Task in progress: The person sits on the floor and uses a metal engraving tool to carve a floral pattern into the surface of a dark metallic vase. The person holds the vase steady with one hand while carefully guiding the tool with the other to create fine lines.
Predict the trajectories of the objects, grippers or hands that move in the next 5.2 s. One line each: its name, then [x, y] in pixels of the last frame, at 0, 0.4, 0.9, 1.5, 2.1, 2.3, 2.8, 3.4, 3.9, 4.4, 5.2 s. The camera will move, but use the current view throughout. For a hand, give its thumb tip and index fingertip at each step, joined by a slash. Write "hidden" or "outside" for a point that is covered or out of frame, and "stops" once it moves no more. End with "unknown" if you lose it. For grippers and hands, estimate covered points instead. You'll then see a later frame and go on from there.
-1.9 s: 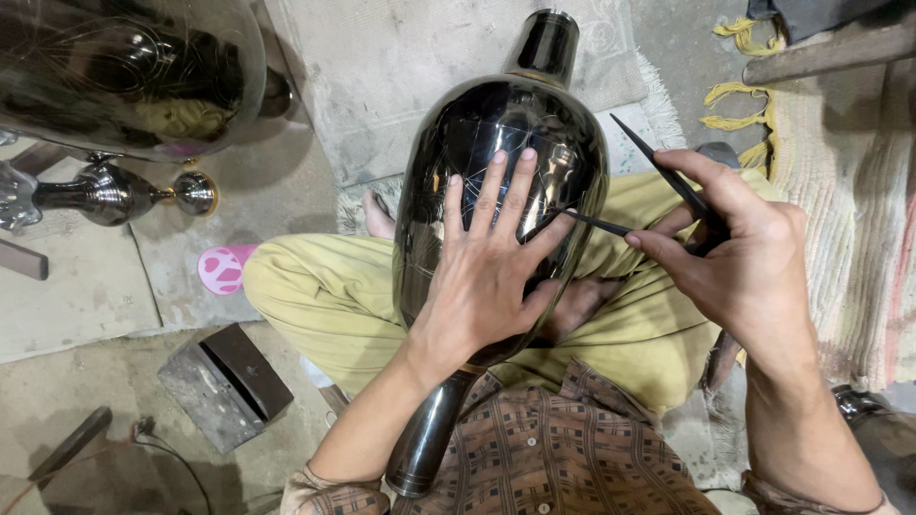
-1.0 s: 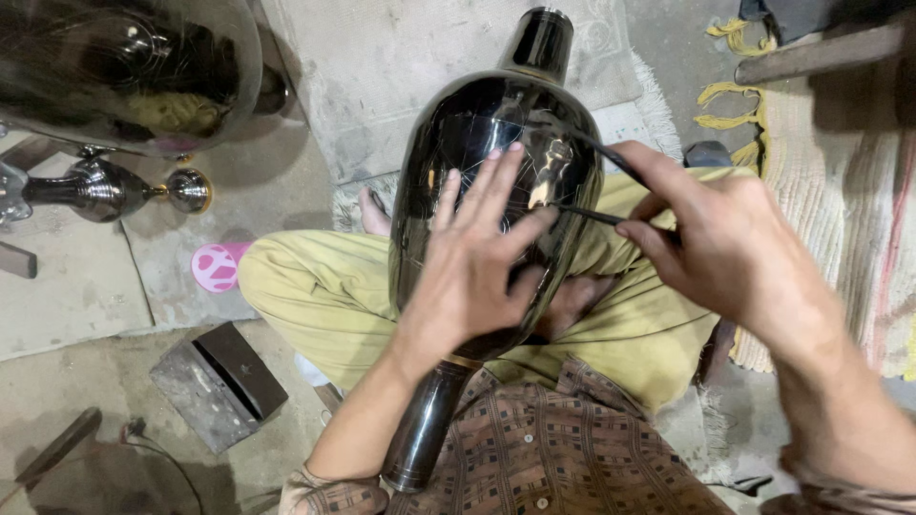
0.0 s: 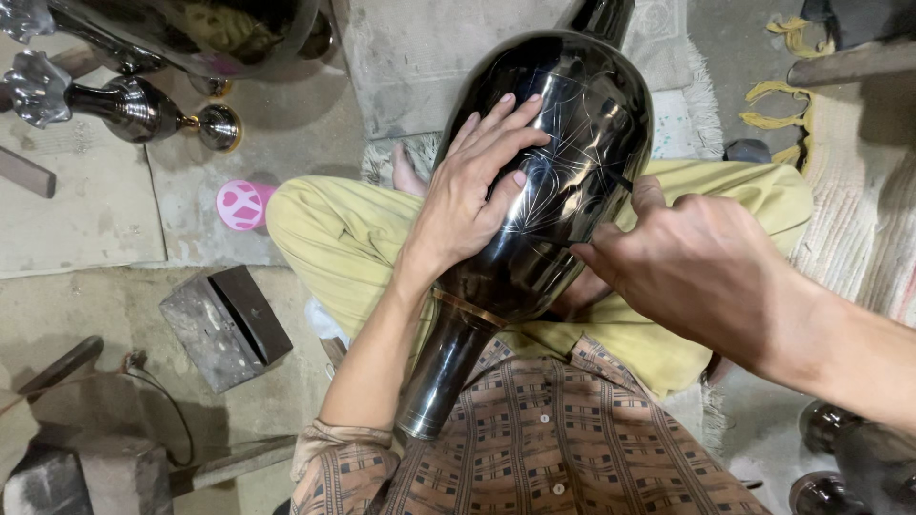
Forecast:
large dark engraved metal vase: [535, 192] [536, 188] [542, 190] [542, 185] [545, 184] [545, 183] [543, 185] [539, 194] [524, 207] [543, 196] [549, 195]
black metal divider compass: [608, 217] [607, 216] [617, 216] [631, 223] [633, 223] [633, 225] [637, 221] [705, 138] [655, 83] [734, 179] [746, 175]
left hand: [525, 174]/[541, 137] [524, 170]/[542, 137] [526, 168]/[544, 136] [528, 166]/[543, 137] [527, 164]/[539, 135] [527, 163]/[540, 134] [523, 166]/[536, 134] [469, 116]/[468, 74] [437, 157]/[402, 148] [472, 156]/[464, 115] [602, 253]/[626, 178]
right hand: [591, 253]/[623, 243] [608, 236]/[633, 220] [617, 239]/[630, 230] [660, 230]/[637, 235] [665, 231]/[623, 223] [653, 236]/[626, 221] [657, 233]/[630, 221] [688, 129]/[698, 106] [632, 82]/[662, 49] [693, 187]/[708, 138] [702, 199]/[734, 123]

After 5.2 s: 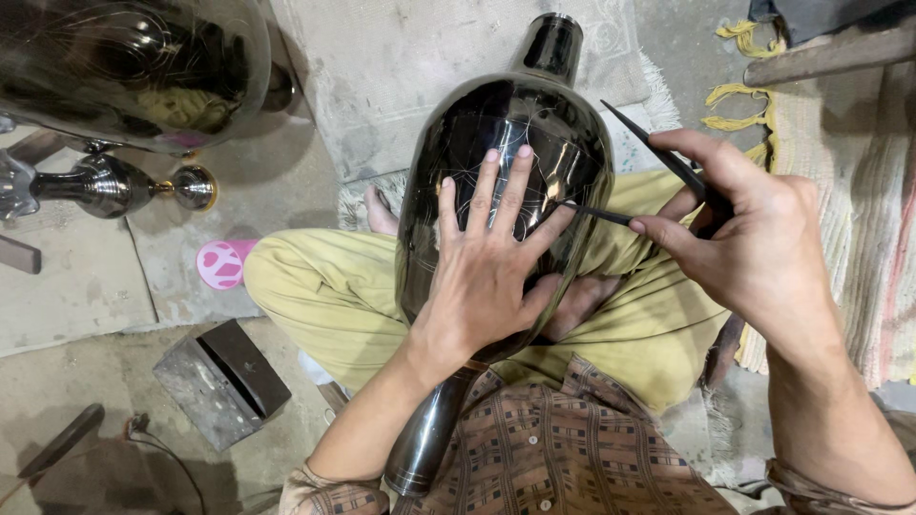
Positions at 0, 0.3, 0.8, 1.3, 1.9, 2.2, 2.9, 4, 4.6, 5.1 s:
black metal divider compass: [678, 195] [677, 194] [674, 195] [669, 195] [579, 188] [528, 253] [534, 251] [585, 241] stops
left hand: [558, 279]/[569, 206] [558, 279]/[570, 207] [562, 279]/[571, 207] [559, 278]/[569, 206] [490, 213]/[512, 187] [461, 217]/[477, 166] [465, 216]/[492, 172] [501, 223]/[548, 200] stops
right hand: [643, 221]/[658, 147] [641, 220]/[654, 149] [641, 217]/[649, 148] [637, 220]/[646, 150] [614, 214]/[576, 159] [564, 270]/[550, 243] [575, 271]/[534, 256] [634, 253]/[600, 243] [622, 255]/[606, 233] [649, 239]/[600, 236]

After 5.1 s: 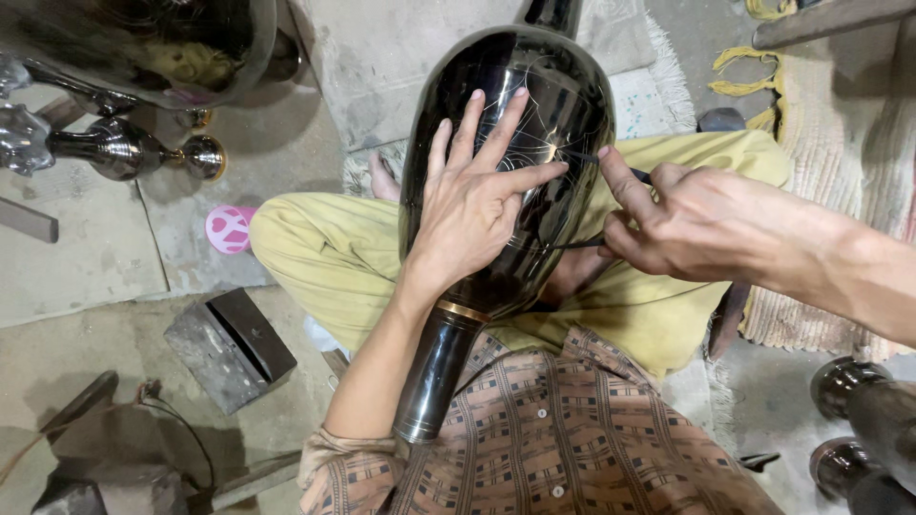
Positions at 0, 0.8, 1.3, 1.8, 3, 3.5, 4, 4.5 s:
large dark engraved metal vase: [504, 186] [516, 186] [510, 181] [508, 180] [495, 176] [506, 182] [486, 192] [489, 189]
black metal divider compass: [608, 203] [844, 234] [819, 247] [798, 263] stops
engraving tool with orange wooden handle: hidden hidden hidden hidden hidden [730, 271] [636, 248] [588, 223]
left hand: [510, 194]/[559, 169] [450, 285]/[406, 229] [457, 340]/[460, 294] [500, 347]/[525, 324] [432, 317]/[439, 302] [522, 366]/[546, 347] [509, 394]/[556, 339] [515, 383]/[566, 385]
right hand: [663, 209]/[612, 208] [823, 251]/[830, 245] [787, 262]/[803, 262] [733, 293]/[774, 273] [686, 335]/[704, 335] [717, 282]/[804, 244] [605, 266]/[628, 228] [540, 228]/[563, 191]

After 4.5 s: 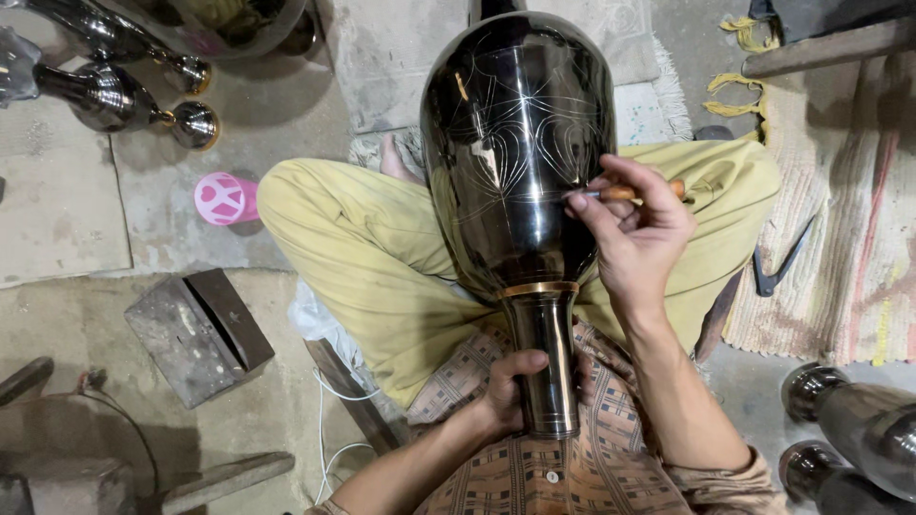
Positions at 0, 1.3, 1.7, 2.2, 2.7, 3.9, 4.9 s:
engraving tool with orange wooden handle: [627, 193] [618, 195] [620, 202] [618, 210] [618, 216] [621, 236] [621, 253]
right hand: [580, 199]/[605, 163] [567, 199]/[569, 198] [568, 204]/[573, 206] [565, 210]/[572, 211] [567, 218]/[573, 220] [574, 235]/[576, 242] [567, 251]/[576, 260]

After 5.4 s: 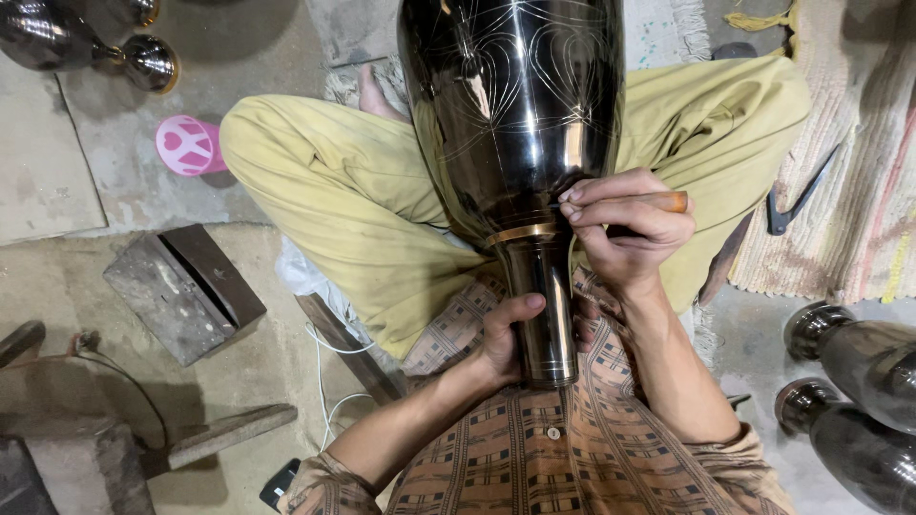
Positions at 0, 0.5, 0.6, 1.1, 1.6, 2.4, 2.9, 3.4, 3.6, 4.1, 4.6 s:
engraving tool with orange wooden handle: [627, 202] [628, 196] [646, 183] [633, 145] [637, 151] [630, 161] [629, 164] [628, 169] [620, 172] [621, 175] [618, 181]
left hand: [535, 297]/[590, 305] [536, 298]/[585, 298] [538, 299]/[583, 295] [551, 306]/[587, 308] [561, 305]/[592, 308] [566, 306]/[592, 302] [570, 306]/[596, 298] [571, 302]/[597, 295] [572, 299]/[601, 299] [574, 297]/[594, 288] [577, 294]/[600, 292]
right hand: [568, 204]/[575, 215] [577, 201]/[580, 210] [595, 178]/[598, 184] [579, 140]/[599, 120] [585, 138]/[590, 139] [577, 151]/[579, 155] [574, 154]/[579, 158] [573, 156]/[579, 163] [566, 166]/[571, 173] [570, 170]/[573, 175] [572, 175]/[572, 183]

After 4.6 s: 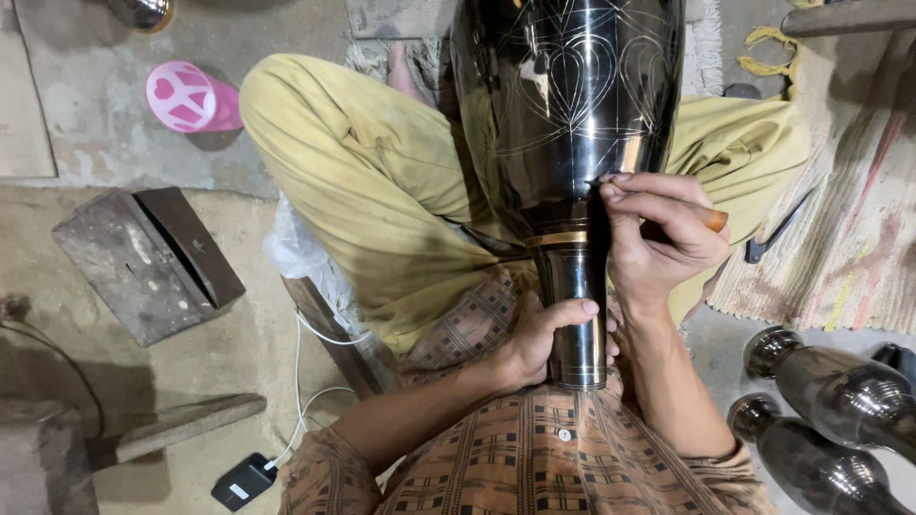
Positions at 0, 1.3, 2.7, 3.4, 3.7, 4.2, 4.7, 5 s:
large dark engraved metal vase: [567, 117] [552, 113] [551, 114] [549, 112] [552, 110] [548, 101] [553, 112] [554, 112]
engraving tool with orange wooden handle: [661, 202] [638, 195] [628, 192] [623, 179] [622, 172] [666, 116] stops
left hand: [591, 307]/[606, 306] [578, 298]/[589, 296] [568, 296]/[576, 279] [560, 296]/[570, 282] [559, 296]/[569, 283] [552, 299]/[571, 296] [562, 308]/[561, 288] [562, 303]/[559, 285]
right hand: [612, 189]/[615, 197] [588, 195]/[590, 206] [587, 199]/[581, 206] [589, 199]/[581, 211] [595, 199]/[584, 209] [614, 133]/[634, 96] [605, 129]/[610, 127] [604, 128]/[612, 131]

